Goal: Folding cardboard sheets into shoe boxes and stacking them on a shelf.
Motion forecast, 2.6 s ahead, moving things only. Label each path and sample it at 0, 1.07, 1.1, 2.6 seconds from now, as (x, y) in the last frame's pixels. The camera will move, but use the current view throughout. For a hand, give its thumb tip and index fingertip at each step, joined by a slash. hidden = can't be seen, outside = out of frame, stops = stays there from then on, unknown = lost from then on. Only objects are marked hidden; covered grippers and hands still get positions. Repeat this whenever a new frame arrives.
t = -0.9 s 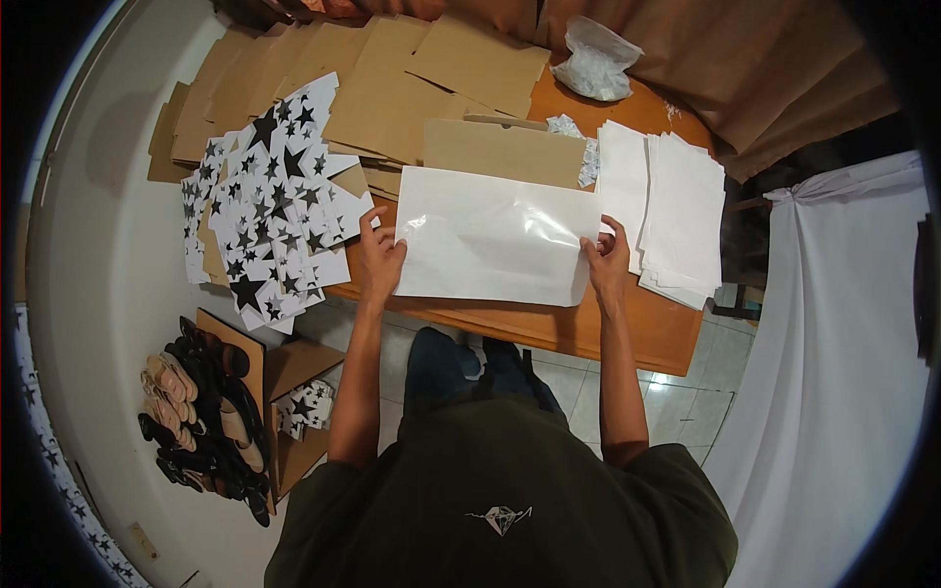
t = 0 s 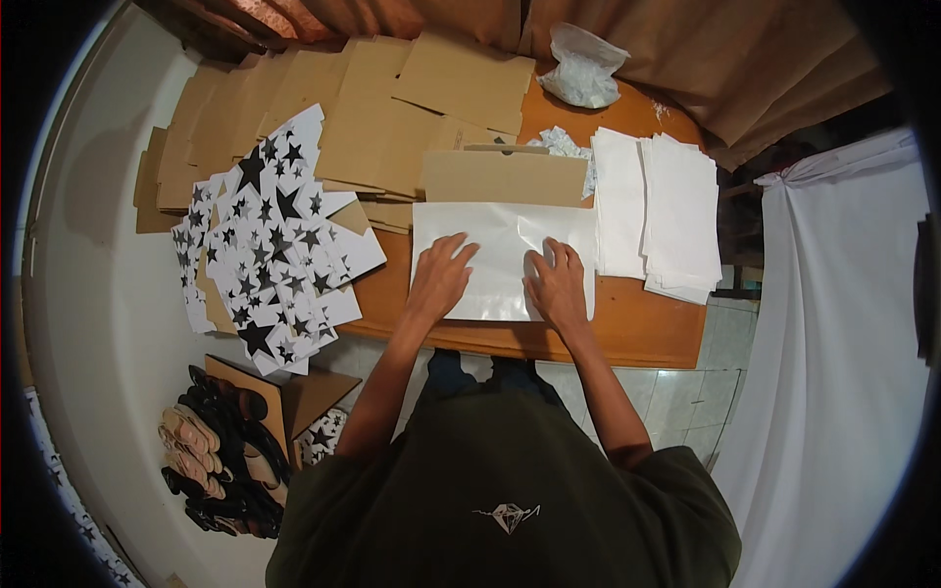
glossy white paper sheet: (501, 262) (499, 275) (500, 276) (481, 287)
open cardboard shoe box: (506, 188) (503, 239) (503, 240) (482, 245)
left hand: (466, 270)/(469, 247) (483, 287)/(484, 248) (483, 288)/(484, 248) (441, 288)/(471, 254)
right hand: (531, 281)/(535, 253) (529, 274)/(514, 252) (529, 274)/(515, 251) (512, 283)/(493, 255)

